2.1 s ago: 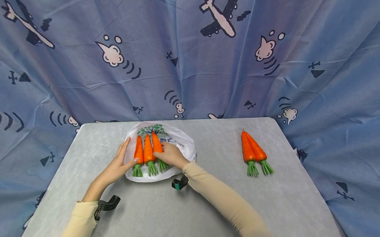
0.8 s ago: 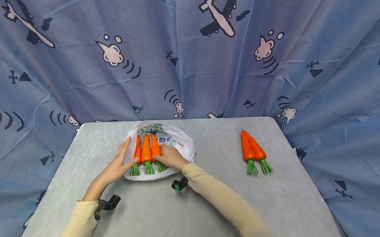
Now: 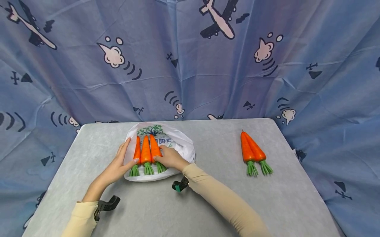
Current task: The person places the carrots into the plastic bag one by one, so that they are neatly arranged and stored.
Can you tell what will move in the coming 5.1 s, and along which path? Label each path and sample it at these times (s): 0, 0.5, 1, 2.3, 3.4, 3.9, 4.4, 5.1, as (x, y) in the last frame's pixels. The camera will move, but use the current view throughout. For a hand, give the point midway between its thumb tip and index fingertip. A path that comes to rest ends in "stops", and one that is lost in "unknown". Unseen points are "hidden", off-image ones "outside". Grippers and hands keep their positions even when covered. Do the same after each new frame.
right hand: (164, 151) (165, 149) (167, 145) (221, 138) (253, 145) (252, 147) (248, 149) (246, 149)

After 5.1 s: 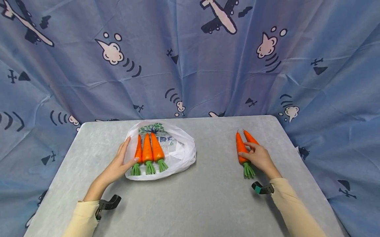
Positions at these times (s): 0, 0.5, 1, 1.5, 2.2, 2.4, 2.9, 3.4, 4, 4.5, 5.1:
orange carrot with green top: (242, 150) (239, 150) (238, 150) (237, 150) (231, 149) (230, 148) (224, 148) (215, 147) (206, 146) (197, 145) (184, 146)
right hand: (248, 147) (245, 149) (244, 149) (242, 149) (237, 148) (235, 147) (229, 146) (221, 146) (211, 144) (202, 143) (189, 145)

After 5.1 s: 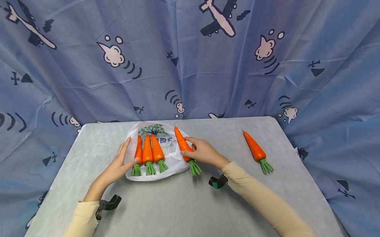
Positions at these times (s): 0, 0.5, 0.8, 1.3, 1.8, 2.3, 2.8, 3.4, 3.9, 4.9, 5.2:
orange carrot with green top: (184, 146) (173, 146) (168, 144) (163, 142) (162, 141) (165, 146) (165, 149) stops
right hand: (189, 145) (178, 145) (172, 143) (168, 140) (167, 140) (169, 143) (170, 146) stops

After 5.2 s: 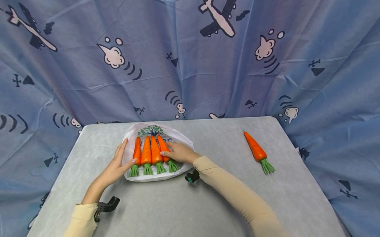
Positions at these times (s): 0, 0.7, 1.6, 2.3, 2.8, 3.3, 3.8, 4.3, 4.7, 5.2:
right hand: (170, 147) (178, 143) (193, 137) (224, 136) (246, 135) (261, 137) (263, 145) (262, 148) (263, 147) (259, 147)

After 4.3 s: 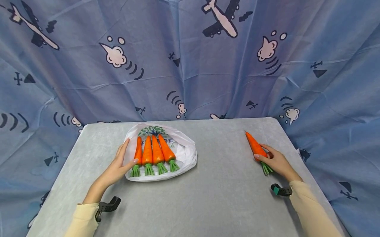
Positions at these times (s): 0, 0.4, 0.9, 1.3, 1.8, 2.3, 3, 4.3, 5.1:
orange carrot with green top: (258, 149) (257, 149) (254, 149) (247, 148) (236, 147) (227, 148) (217, 149) (199, 149) (187, 148)
right hand: (263, 149) (264, 148) (260, 148) (254, 147) (242, 146) (232, 148) (222, 150) (205, 151) (193, 149)

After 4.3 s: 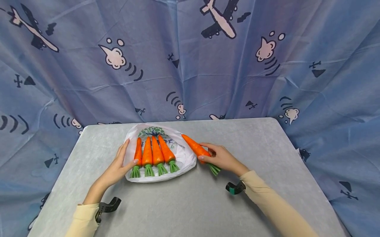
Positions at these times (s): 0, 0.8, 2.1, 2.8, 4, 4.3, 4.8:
orange carrot with green top: (199, 149) (187, 148) (171, 141) (172, 142) (174, 145) stops
right hand: (205, 151) (193, 149) (176, 140) (177, 142) (180, 146) stops

